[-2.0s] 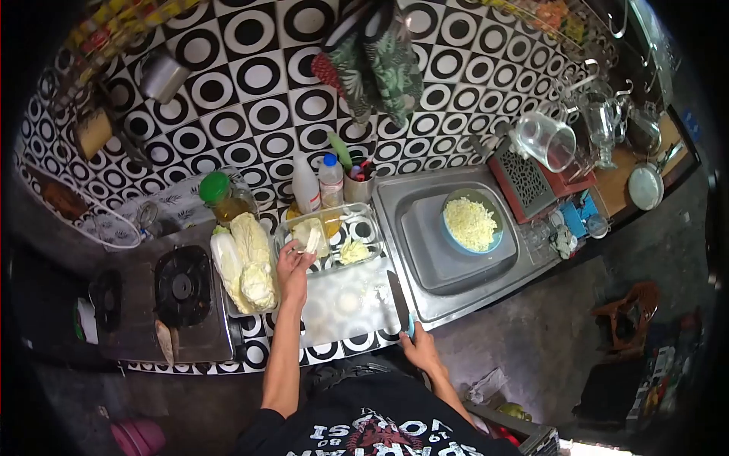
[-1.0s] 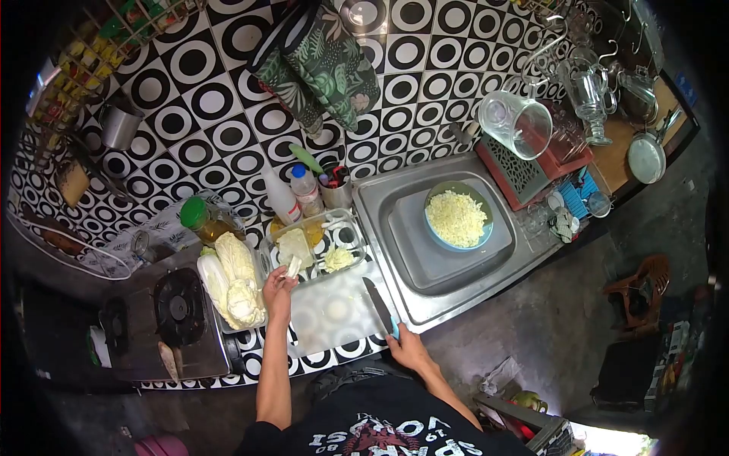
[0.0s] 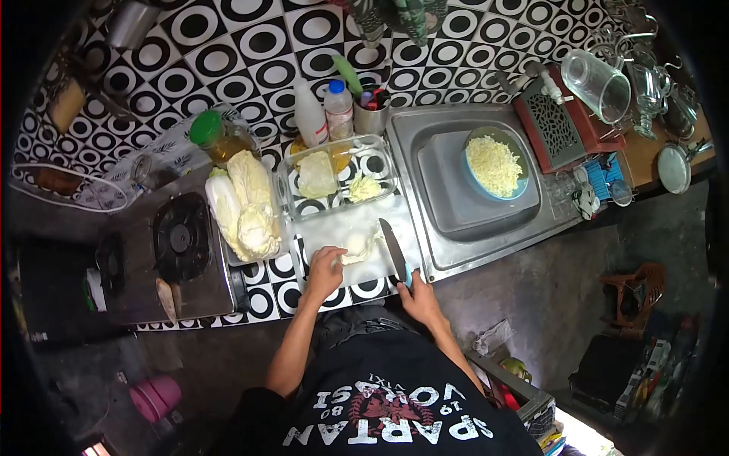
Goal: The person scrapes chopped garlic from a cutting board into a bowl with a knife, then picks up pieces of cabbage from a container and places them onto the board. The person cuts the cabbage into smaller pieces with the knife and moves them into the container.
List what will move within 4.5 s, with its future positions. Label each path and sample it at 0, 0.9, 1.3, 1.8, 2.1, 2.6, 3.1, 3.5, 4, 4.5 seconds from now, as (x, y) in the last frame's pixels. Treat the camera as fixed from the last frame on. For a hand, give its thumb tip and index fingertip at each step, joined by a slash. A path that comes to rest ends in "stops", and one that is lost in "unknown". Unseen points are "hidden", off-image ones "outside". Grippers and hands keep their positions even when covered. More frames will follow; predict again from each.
kitchen knife with blue handle: (395, 252) (367, 259) (375, 252) (385, 245) (365, 257) (362, 242) (358, 242) (357, 242) (354, 240) (351, 236)
white cabbage stem piece: (351, 258) (348, 260) (339, 263) (303, 275) (321, 263) (352, 250) (352, 249) (352, 246) (353, 245) (342, 245)
left hand: (340, 265)/(346, 251) (349, 270)/(346, 258) (334, 272)/(333, 261) (303, 285)/(297, 280) (322, 272)/(316, 267) (355, 253)/(349, 244) (353, 250)/(351, 245) (353, 249)/(350, 244) (353, 248)/(350, 245) (345, 248)/(337, 246)
right hand: (400, 285)/(410, 280) (382, 286)/(392, 284) (383, 282)/(393, 281) (387, 273)/(395, 271) (378, 281)/(387, 280) (380, 270)/(388, 269) (382, 273)/(386, 263) (380, 278)/(383, 260) (380, 271)/(382, 259) (377, 268)/(381, 257)

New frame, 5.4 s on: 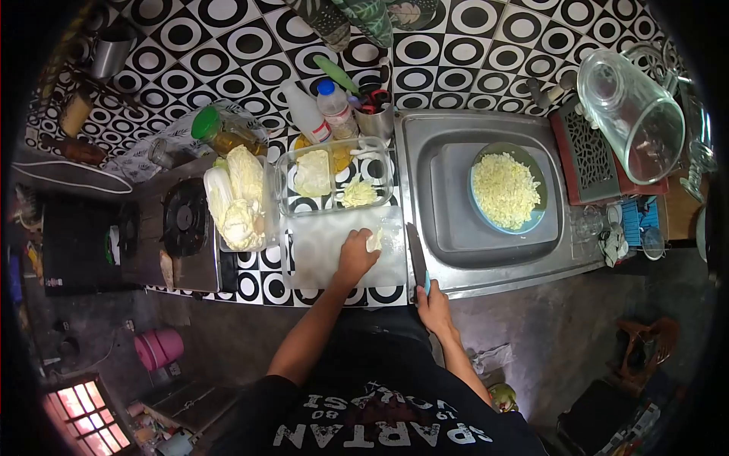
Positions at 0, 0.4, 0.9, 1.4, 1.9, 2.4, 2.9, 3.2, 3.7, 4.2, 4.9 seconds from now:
kitchen knife with blue handle: (418, 258) (417, 248) (404, 250) (394, 260) (370, 259) (366, 261) (365, 260) (365, 258) (362, 254) stops
white cabbage stem piece: (326, 244) (326, 242) (305, 238) (361, 262) stops
pale yellow cabbage leaf strip: (375, 241) (329, 242) (325, 246) stops
left hand: (378, 250)/(369, 237) (343, 246)/(328, 237) (317, 242)/(305, 238) (351, 273)/(358, 268) (363, 266)/(359, 255) (361, 262)/(359, 259) stops
right hand: (420, 288)/(428, 289) (423, 278)/(429, 275) (409, 281)/(415, 280) (392, 291)/(402, 292) (373, 289)/(382, 292) (368, 291)/(377, 295) (368, 293)/(376, 293) (371, 294)/(376, 290) (364, 290)/(373, 291) stops

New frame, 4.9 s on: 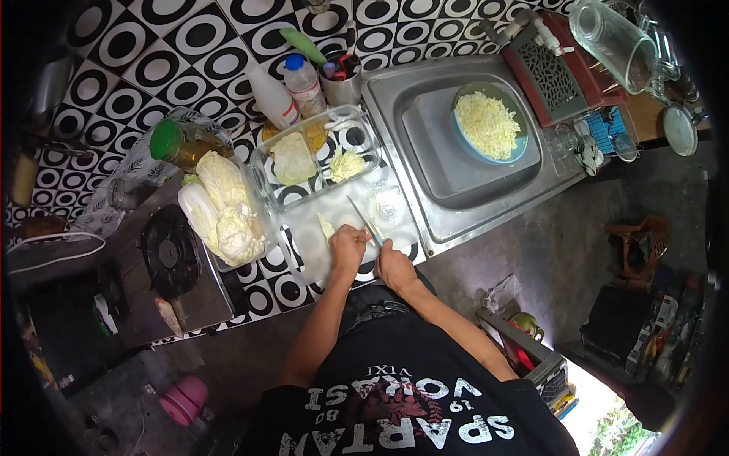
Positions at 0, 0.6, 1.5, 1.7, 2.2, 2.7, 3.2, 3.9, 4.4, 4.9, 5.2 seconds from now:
kitchen knife with blue handle: (367, 222) (407, 212) (453, 187) (460, 186) (421, 214) (374, 228) (363, 241) (355, 240) (350, 232) (355, 235) (352, 238)
white cabbage stem piece: (368, 235) (378, 227) (347, 158) (360, 160) hidden hidden hidden hidden hidden hidden hidden
pale yellow cabbage leaf strip: (326, 228) (326, 228) hidden hidden (326, 230) (343, 233) (350, 229) (350, 226) (348, 230) (349, 235) (350, 239)
left hand: (366, 235)/(363, 234) (389, 231)/(368, 216) (343, 170)/(344, 152) (357, 169)/(354, 154) (327, 241)/(314, 236) (340, 241)/(333, 228) (345, 243)/(344, 236) (344, 243)/(346, 232) (343, 245)/(344, 236) (348, 244)/(342, 243) (349, 245)/(343, 239)
right hand: (382, 258)/(389, 253) (418, 244)/(424, 243) (465, 220)/(468, 220) (470, 217)/(473, 217) (446, 234)/(451, 232) (399, 251)/(400, 243) (385, 277)/(379, 246) (385, 280)/(370, 248) (379, 267)/(362, 237) (375, 276)/(368, 242) (371, 279)/(364, 245)

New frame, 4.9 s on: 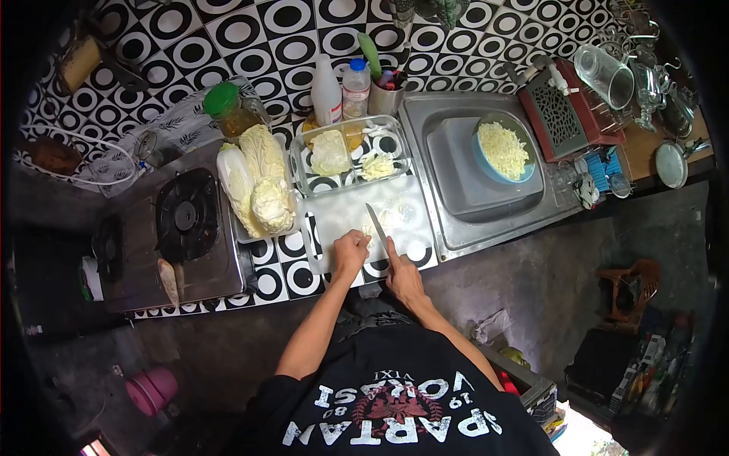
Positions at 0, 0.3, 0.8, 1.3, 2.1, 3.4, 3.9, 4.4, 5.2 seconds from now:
kitchen knife with blue handle: (378, 229) (376, 231) (374, 231) (372, 228) (370, 231) (408, 202) (436, 195) (456, 190) (468, 184)
pale yellow cabbage leaf strip: (370, 231) (371, 234) (372, 238) (370, 233) (369, 235) (385, 224) hidden hidden (375, 161)
left hand: (370, 238)/(363, 237) (371, 238)/(365, 233) (369, 239)/(367, 239) (369, 237)/(365, 240) (367, 238)/(365, 239) (395, 230)/(377, 223) (392, 221)/(378, 213) (387, 219)/(380, 218) (380, 165)/(366, 160)
right hand: (392, 271)/(391, 237) (388, 273)/(387, 238) (384, 279)/(385, 241) (386, 269)/(382, 235) (383, 273)/(380, 241) (431, 234)/(422, 205) (456, 219)/(449, 193) (472, 215)/(466, 192) (481, 209)/(478, 187)

